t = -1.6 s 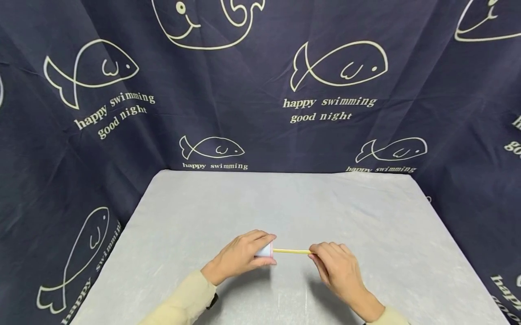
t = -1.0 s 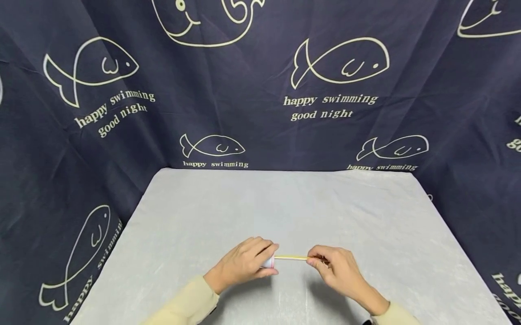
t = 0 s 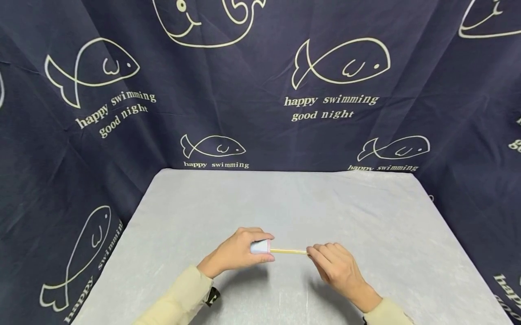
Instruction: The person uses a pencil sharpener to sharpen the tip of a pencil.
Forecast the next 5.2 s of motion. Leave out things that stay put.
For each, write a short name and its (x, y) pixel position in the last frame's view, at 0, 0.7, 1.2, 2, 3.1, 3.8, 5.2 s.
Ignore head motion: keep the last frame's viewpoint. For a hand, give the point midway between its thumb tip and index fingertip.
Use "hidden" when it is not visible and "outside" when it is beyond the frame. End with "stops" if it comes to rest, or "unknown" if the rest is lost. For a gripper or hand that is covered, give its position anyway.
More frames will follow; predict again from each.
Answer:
light blue and pink pencil sharpener: (260, 247) (266, 266) (259, 248) (267, 264) (261, 250) (266, 272) (268, 272)
yellow pencil: (294, 252) (295, 265) (294, 251) (297, 264) (295, 252) (296, 268) (296, 270)
left hand: (279, 250) (282, 264) (278, 252) (285, 262) (280, 253) (283, 268) (283, 268)
right hand: (313, 253) (308, 270) (313, 252) (309, 271) (316, 253) (310, 276) (308, 277)

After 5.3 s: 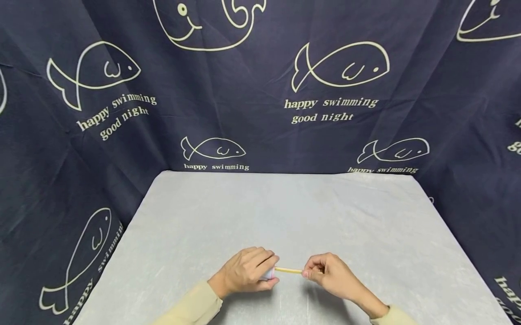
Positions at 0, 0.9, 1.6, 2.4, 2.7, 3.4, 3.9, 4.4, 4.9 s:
light blue and pink pencil sharpener: (267, 273) (264, 260) (263, 259) (263, 262) (267, 274) (262, 250) (264, 263) (267, 270) (262, 251)
yellow pencil: (296, 272) (297, 260) (295, 261) (296, 263) (297, 273) (296, 256) (296, 262) (296, 268) (296, 255)
left hand: (284, 268) (282, 260) (280, 259) (281, 262) (283, 269) (280, 255) (282, 262) (283, 265) (280, 254)
right hand: (307, 277) (310, 264) (309, 266) (308, 269) (311, 280) (314, 257) (306, 268) (308, 276) (312, 256)

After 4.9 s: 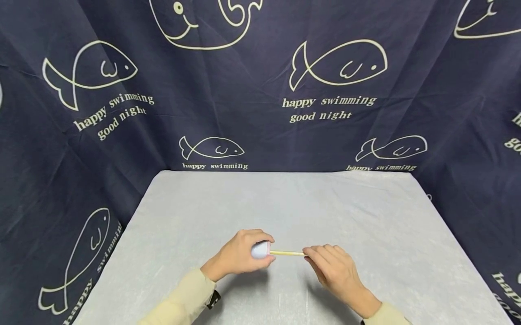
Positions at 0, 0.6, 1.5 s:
light blue and pink pencil sharpener: (260, 250) (264, 263) (252, 246)
yellow pencil: (294, 254) (295, 260) (308, 251)
left hand: (278, 253) (280, 260) (261, 250)
right hand: (310, 255) (304, 267) (322, 260)

